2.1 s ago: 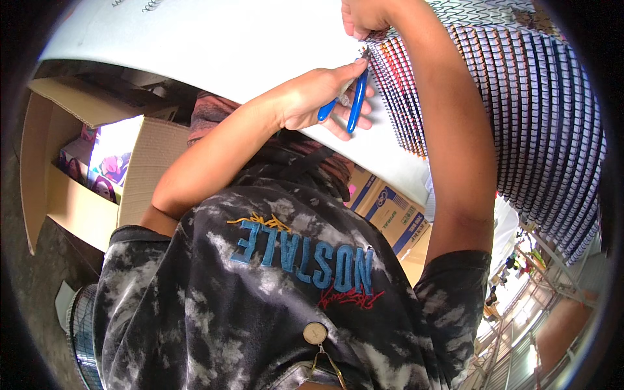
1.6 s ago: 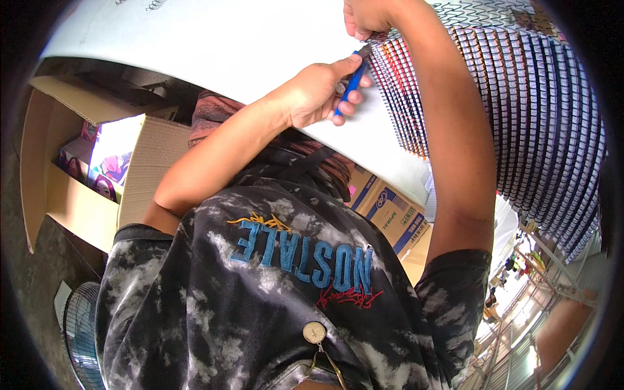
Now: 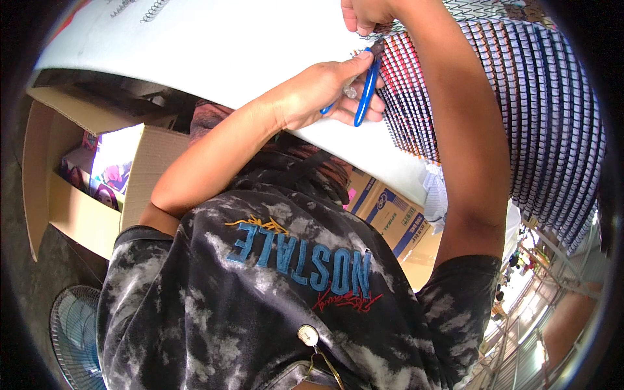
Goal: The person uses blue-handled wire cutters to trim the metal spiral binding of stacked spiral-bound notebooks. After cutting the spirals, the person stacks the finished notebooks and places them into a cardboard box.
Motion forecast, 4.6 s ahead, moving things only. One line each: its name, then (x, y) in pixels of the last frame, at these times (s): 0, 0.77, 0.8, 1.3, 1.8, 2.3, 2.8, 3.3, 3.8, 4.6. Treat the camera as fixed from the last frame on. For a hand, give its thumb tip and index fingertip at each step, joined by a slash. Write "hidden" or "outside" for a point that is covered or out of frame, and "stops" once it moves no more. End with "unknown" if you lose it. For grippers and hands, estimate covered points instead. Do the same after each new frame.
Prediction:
blue-handled wire cutters: (361, 80) (371, 80) (371, 77) (371, 73) (376, 60) (359, 70) (359, 73) (327, 64) (334, 48) (327, 67)
bunch of black spiral offcuts: (380, 29) (399, 18) (399, 18) (397, 16) outside (491, 203) hidden hidden hidden hidden
left hand: (366, 50)/(381, 88) (375, 49)/(391, 87) (377, 46)/(392, 84) (371, 42)/(392, 85) (380, 57)/(386, 91) (359, 38)/(386, 80) (359, 39)/(385, 81) (324, 30)/(352, 75) (341, 56)/(324, 68) (325, 33)/(357, 78)
right hand: (367, 28)/(363, 30) (385, 27)/(375, 26) (384, 27)/(373, 26) (389, 26)/(379, 26) (397, 4)/outside (489, 207)/(497, 199) (484, 185)/(490, 186) (418, 131)/(467, 141) (401, 118)/(439, 119) (400, 114)/(440, 117)

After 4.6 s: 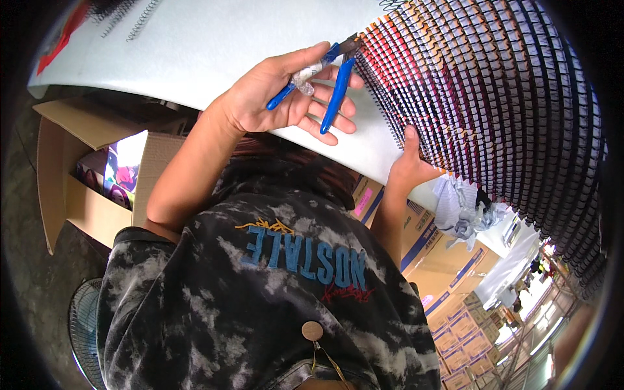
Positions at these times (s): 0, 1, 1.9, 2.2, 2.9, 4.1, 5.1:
blue-handled wire cutters: (326, 78) (329, 79) (323, 78) (320, 79) (316, 77) (314, 62) (406, 42)
left hand: (320, 41)/(360, 88) (330, 58)/(341, 91) (324, 48)/(348, 89) (320, 48)/(345, 90) (323, 52)/(335, 88) (320, 86)/(290, 81) outside/(457, 51)
right hand: (409, 123)/(453, 125) (405, 122)/(460, 137) (413, 204)/(459, 204) (447, 388)/(452, 386) outside outside unknown

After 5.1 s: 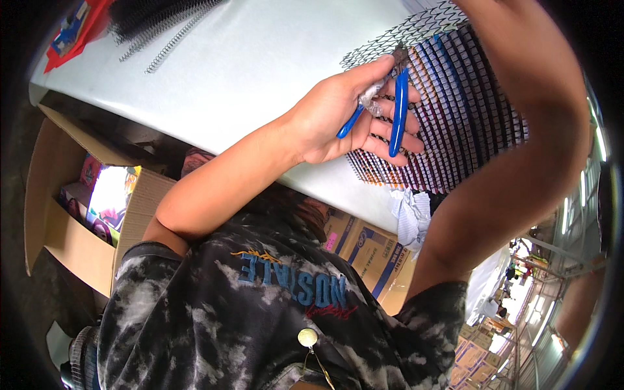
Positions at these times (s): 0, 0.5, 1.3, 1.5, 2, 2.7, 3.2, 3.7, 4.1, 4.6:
blue-handled wire cutters: (386, 97) (395, 100) (380, 109) (381, 107) (377, 109) (368, 113) (363, 110) (358, 115) (352, 117) (344, 113)
bunch of black spiral offcuts: (375, 49) (420, 42) (398, 51) (398, 50) (395, 56) (381, 61) (373, 63) (368, 66) (365, 70) (353, 65)
left hand: (379, 55)/(419, 101) (395, 67)/(417, 112) (377, 72)/(405, 112) (366, 64)/(407, 113) (373, 76)/(398, 120) (365, 76)/(393, 117) (358, 76)/(388, 112) (353, 80)/(383, 116) (351, 86)/(372, 122) (340, 82)/(366, 115)
right hand: outside (411, 45)/(422, 27) (398, 48)/(400, 36) (399, 48)/(400, 38) (397, 52)/(395, 42) (381, 51)/(375, 43) (376, 55)/(370, 46) (369, 62)/(368, 54) (364, 65)/(364, 57) (350, 62)/(348, 54)

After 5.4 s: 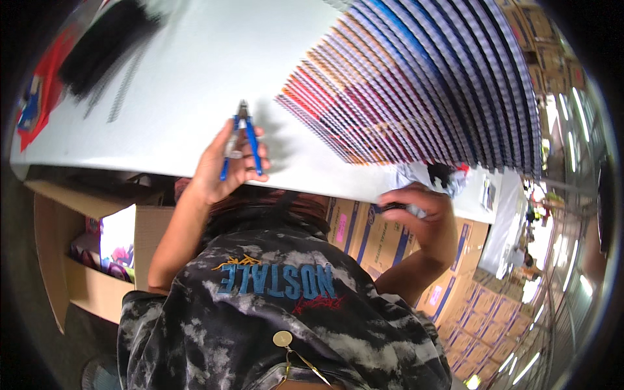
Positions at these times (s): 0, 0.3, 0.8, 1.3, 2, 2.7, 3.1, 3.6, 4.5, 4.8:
blue-handled wire cutters: (242, 138) (228, 133) (278, 113) (276, 84) (274, 100) (285, 66) (279, 87) (263, 108) (264, 88) (256, 112)
bunch of black spiral offcuts: (390, 207) (462, 176) hidden hidden hidden hidden hidden hidden hidden hidden
left hand: (227, 120)/(262, 132) (214, 116)/(248, 128) (250, 85)/(313, 110) (285, 99)/(288, 102) (255, 62)/(320, 109) (288, 77)/(287, 85) (254, 45)/(322, 97) (242, 79)/(300, 113) (266, 90)/(276, 103) (240, 84)/(291, 117)
right hand: (388, 212)/(385, 197) (463, 170)/(468, 167) (383, 138)/(427, 140) (390, 143)/(427, 141) (405, 139)/(428, 141) (415, 145)/(425, 147) (414, 141)/(430, 143) (382, 130)/(426, 134) (369, 131)/(427, 139) (359, 132)/(428, 140)

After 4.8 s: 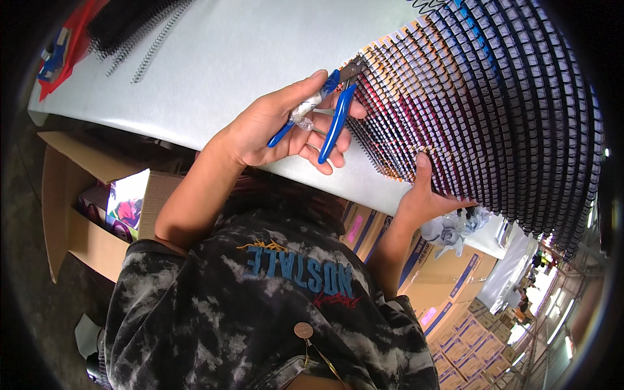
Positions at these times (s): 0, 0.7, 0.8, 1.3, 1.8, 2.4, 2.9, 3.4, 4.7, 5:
blue-handled wire cutters: (327, 102) (326, 100) (337, 78) (331, 89) (334, 98) (329, 105) (355, 101) (379, 85) (403, 85) (396, 83)
bunch of black spiral offcuts: hidden hidden hidden hidden hidden hidden outside outside (441, 1) (436, 2)
left hand: (317, 68)/(360, 116) (323, 71)/(354, 112) (337, 86)/(334, 98) (341, 98)/(326, 100) (331, 76)/(350, 112) (326, 82)/(346, 115) (336, 52)/(390, 121) (363, 43)/(422, 91) (399, 40)/(438, 90) (375, 43)/(424, 97)

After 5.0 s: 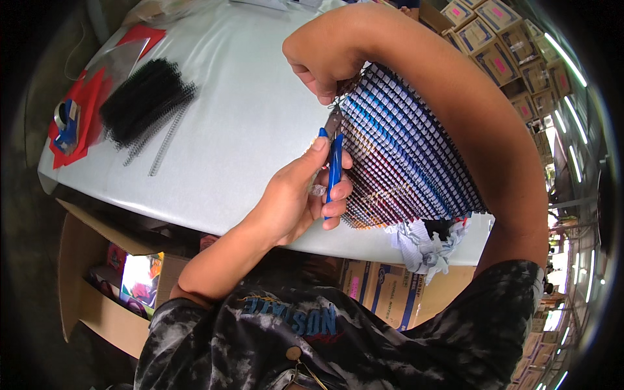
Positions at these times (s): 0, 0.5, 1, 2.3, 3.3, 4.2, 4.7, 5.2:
blue-handled wire cutters: (330, 159) (330, 154) (337, 159) (348, 149) (355, 133) (365, 126) (369, 120) (342, 180)
bunch of black spiral offcuts: (345, 88) (344, 84) (348, 82) (357, 68) (359, 61) (349, 57) (342, 55) (337, 21)
left hand: (310, 138)/(352, 161) (302, 122)/(350, 158) (322, 121)/(370, 158) (325, 112)/(376, 152) (335, 89)/(389, 133) (340, 80)/(394, 124) (332, 67)/(405, 118) (329, 153)/(363, 180)
right hand: (332, 101)/(332, 82) (335, 103)/(337, 83) (338, 101)/(339, 81) (349, 78)/(347, 67) (360, 58)/(356, 54) (351, 52)/(345, 47) (341, 48)/(334, 44) (329, 17)/(346, 21)

